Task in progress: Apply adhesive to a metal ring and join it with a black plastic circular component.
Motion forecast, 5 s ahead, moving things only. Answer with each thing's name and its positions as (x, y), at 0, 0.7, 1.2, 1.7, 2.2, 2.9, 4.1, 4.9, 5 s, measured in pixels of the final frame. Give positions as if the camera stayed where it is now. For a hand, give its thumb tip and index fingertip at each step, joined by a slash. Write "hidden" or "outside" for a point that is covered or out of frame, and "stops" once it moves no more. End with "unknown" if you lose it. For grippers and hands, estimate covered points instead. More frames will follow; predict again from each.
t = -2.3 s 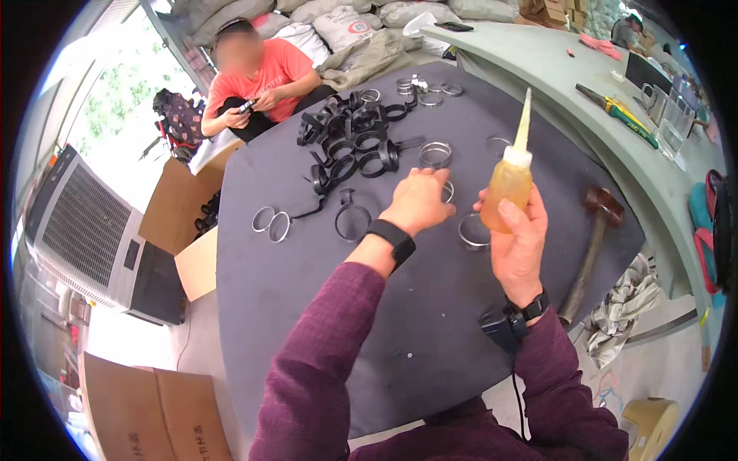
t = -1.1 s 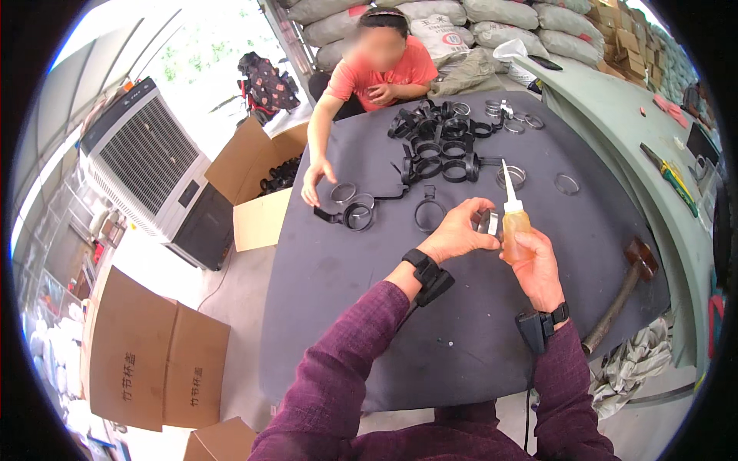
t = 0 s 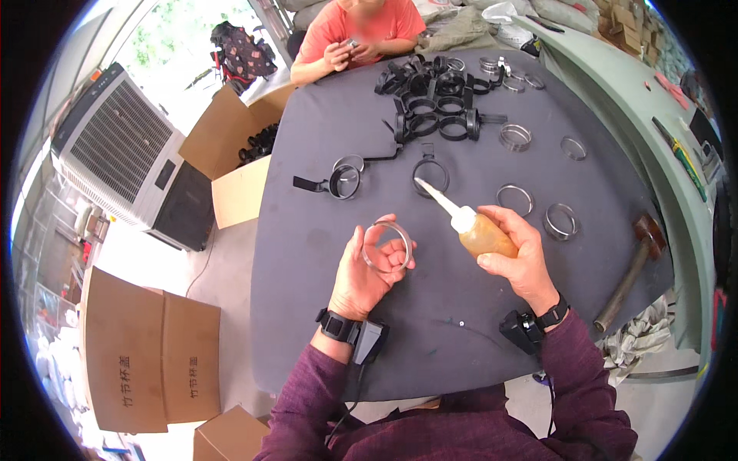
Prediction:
glue bottle with amber liquid: (482, 235) (450, 269) (453, 262) (473, 253) (464, 267) (461, 277) (460, 279) (463, 276) (467, 272)
silver metal ring: (387, 247) (422, 279) (428, 262) (377, 250) (378, 254) (389, 261) (398, 262) stops
left hand: (352, 223)/(394, 219) (402, 239)/(431, 236) (397, 245)/(414, 226) (363, 248)/(373, 218) (376, 267)/(377, 225) (388, 276)/(388, 233) (391, 289)/(391, 232) (391, 299)/(386, 221) (392, 300)/(386, 219)
right hand: (479, 258)/(483, 214) (457, 286)/(435, 257) (458, 277)/(438, 249) (466, 274)/(471, 236) (464, 285)/(466, 254) (465, 290)/(462, 261) (463, 293)/(459, 267) (465, 290)/(463, 269) (466, 287)/(468, 266)

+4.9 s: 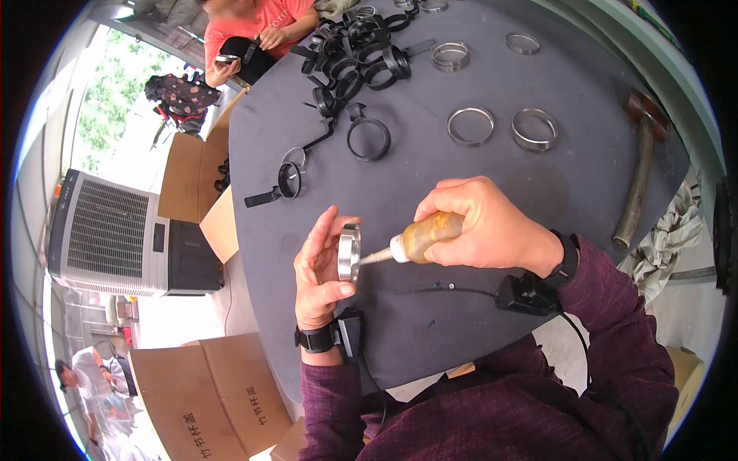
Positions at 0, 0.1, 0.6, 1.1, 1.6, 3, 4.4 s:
glue bottle with amber liquid: (428, 237) (430, 232) (428, 244) (421, 234) (459, 158) (538, 79) (459, 151)
silver metal ring: (348, 254) (349, 253) (351, 254) (331, 240) (250, 146) (267, 160) (267, 160)
silver metal ring: (470, 126) (470, 126) (470, 126) (470, 126) (470, 126) (438, 172) (349, 239)
left hand: (356, 288)/(332, 205) (358, 289)/(332, 203) (362, 292)/(328, 203) (336, 273)/(305, 196) (259, 139)/(244, 140) (451, 180)/(418, 160) (352, 253)/(343, 199)
right hand: (434, 253)/(425, 228) (435, 248)/(429, 223) (434, 258)/(431, 234) (437, 246)/(425, 217) (471, 158)/(440, 141) (549, 79)/(525, 54) (464, 168)/(450, 117)

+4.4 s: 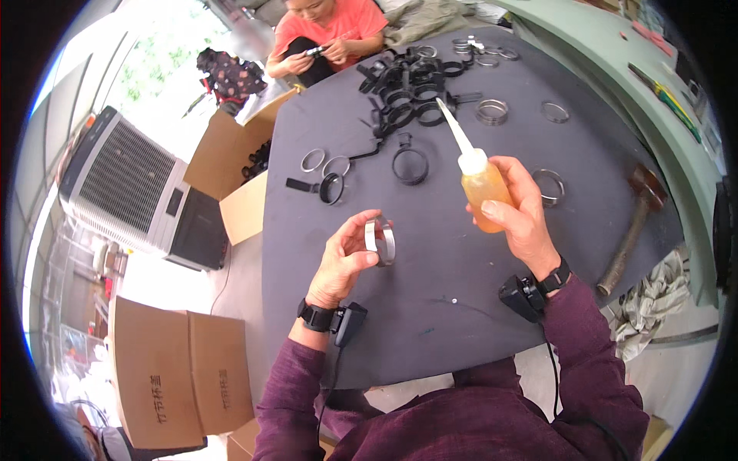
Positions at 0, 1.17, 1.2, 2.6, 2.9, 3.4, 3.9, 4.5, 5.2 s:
glue bottle with amber liquid: (484, 190) (478, 195) (478, 195) (439, 259) (438, 259) (435, 265) (437, 266) (437, 270) (439, 263)
silver metal ring: (379, 242) (375, 249) (375, 249) (353, 256) (356, 256) (363, 260) (367, 260) stops
left hand: (379, 254)/(379, 210) (374, 272)/(383, 228) (374, 271)/(384, 227) (353, 286)/(356, 227) (352, 294)/(355, 229) (363, 296)/(365, 233) (366, 300)/(365, 232) (370, 299)/(366, 231) (366, 308)/(365, 241)
right hand: (487, 203)/(483, 163) (478, 206)/(474, 170) (478, 206)/(474, 170) (448, 272)/(438, 243) (447, 274)/(436, 245) (445, 277)/(434, 252) (445, 283)/(435, 257) (448, 283)/(436, 252) (445, 275)/(440, 249)

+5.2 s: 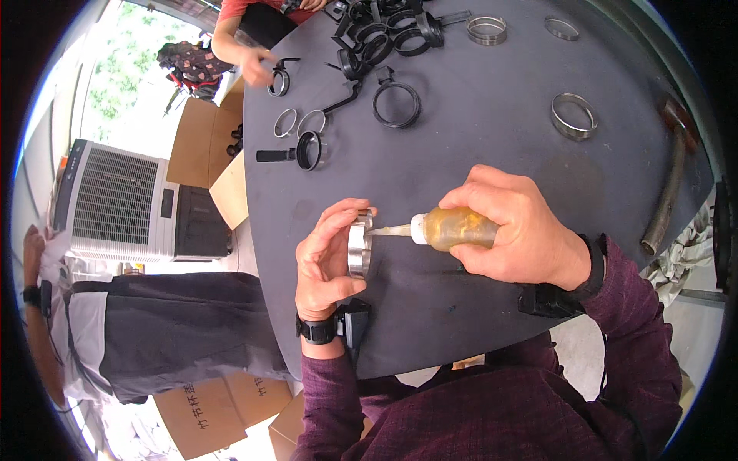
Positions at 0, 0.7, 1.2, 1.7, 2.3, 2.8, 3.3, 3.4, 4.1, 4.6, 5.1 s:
glue bottle with amber liquid: (454, 229) (454, 241) (481, 183) (529, 131) (523, 123) (519, 99) (639, 68) (647, 69) (671, 103) (612, 110) (522, 131)
silver metal ring: (360, 244) (359, 240) (320, 221) (322, 186) (311, 190) (285, 198) (219, 139) (225, 135) (270, 135) stops
left hand: (369, 297)/(353, 213) (372, 292)/(352, 212) (287, 266)/(277, 189) (280, 257)/(266, 185) (278, 264)/(258, 189) (253, 243)/(240, 190) (269, 36)/outside (254, 62)/outside unknown
right hand: (464, 243)/(453, 210) (463, 256)/(447, 224) (492, 201)/(458, 171) (556, 123)/(507, 100) (549, 119)/(504, 95) (551, 100)/(505, 75) (653, 83)/(618, 44) (661, 86)/(627, 44) (658, 109)/(664, 69) (524, 171)/(567, 92) (495, 164)/(531, 98)

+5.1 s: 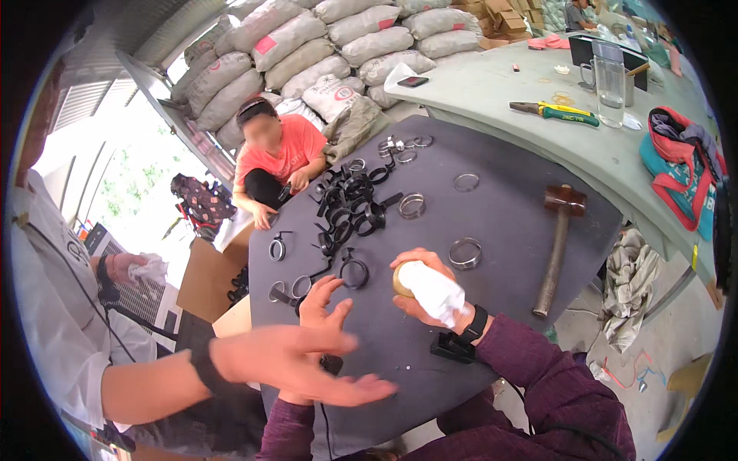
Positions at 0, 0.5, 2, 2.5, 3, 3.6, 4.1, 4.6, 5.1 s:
glue bottle with amber liquid: (404, 279) (404, 269) (424, 252) (427, 246) (415, 248) (403, 251) (440, 231) (476, 213) (466, 218)
white cloth wipe: (432, 290) (423, 271) (344, 289) (381, 314) (507, 245) (605, 142) (612, 149) stops
left hand: (353, 304)/(348, 282) (378, 293)/(355, 263) (309, 263)/(315, 252) (359, 301)/(366, 293) (473, 229)/(484, 220) (597, 138)/(602, 140) (653, 306)/(660, 257) (415, 209)/(412, 188) (424, 210)/(413, 191)
right hand: (395, 299)/(403, 262) (396, 290)/(405, 252) (407, 265)/(424, 234) (407, 262)/(423, 233) (422, 259)/(422, 236) (398, 262)/(414, 241) (421, 241)/(438, 224) (462, 210)/(479, 201) (450, 219)/(468, 207)

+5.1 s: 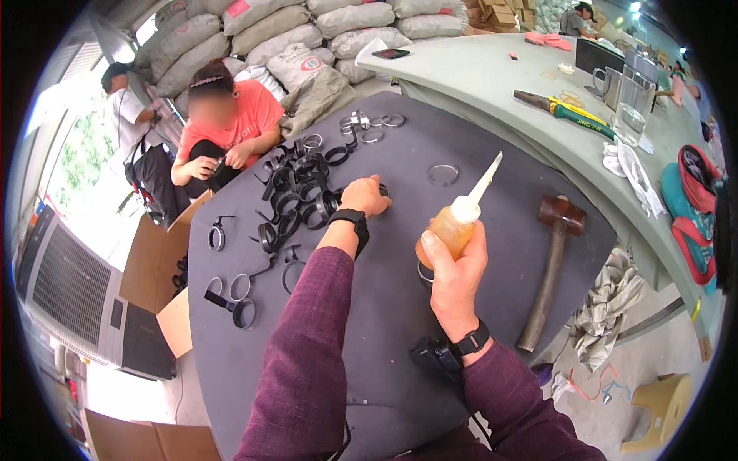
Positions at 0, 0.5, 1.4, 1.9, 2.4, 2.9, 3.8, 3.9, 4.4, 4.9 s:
glue bottle with amber liquid: (450, 230) (413, 246) (352, 331) (334, 357) (337, 357) (338, 360) (331, 358) (329, 364) (328, 357) (330, 365)
silver metal ring: (379, 191) (348, 244) (325, 347) (252, 352) (259, 354) (267, 358) (274, 355) stops
left hand: (388, 202)/(376, 178) (349, 251)/(341, 215) (336, 372)/(322, 316) (228, 351)/(252, 323) (246, 355)/(259, 322) (266, 364)/(266, 326) (272, 362)/(273, 326) stops
right hand: (429, 230)/(452, 215) (394, 250)/(416, 226) (351, 335)/(331, 322) (338, 376)/(324, 338) (343, 373)/(325, 339) (348, 372)/(332, 346) (343, 366)/(341, 361) (338, 370)/(332, 364) (335, 366)/(330, 360) (344, 367)/(342, 366)

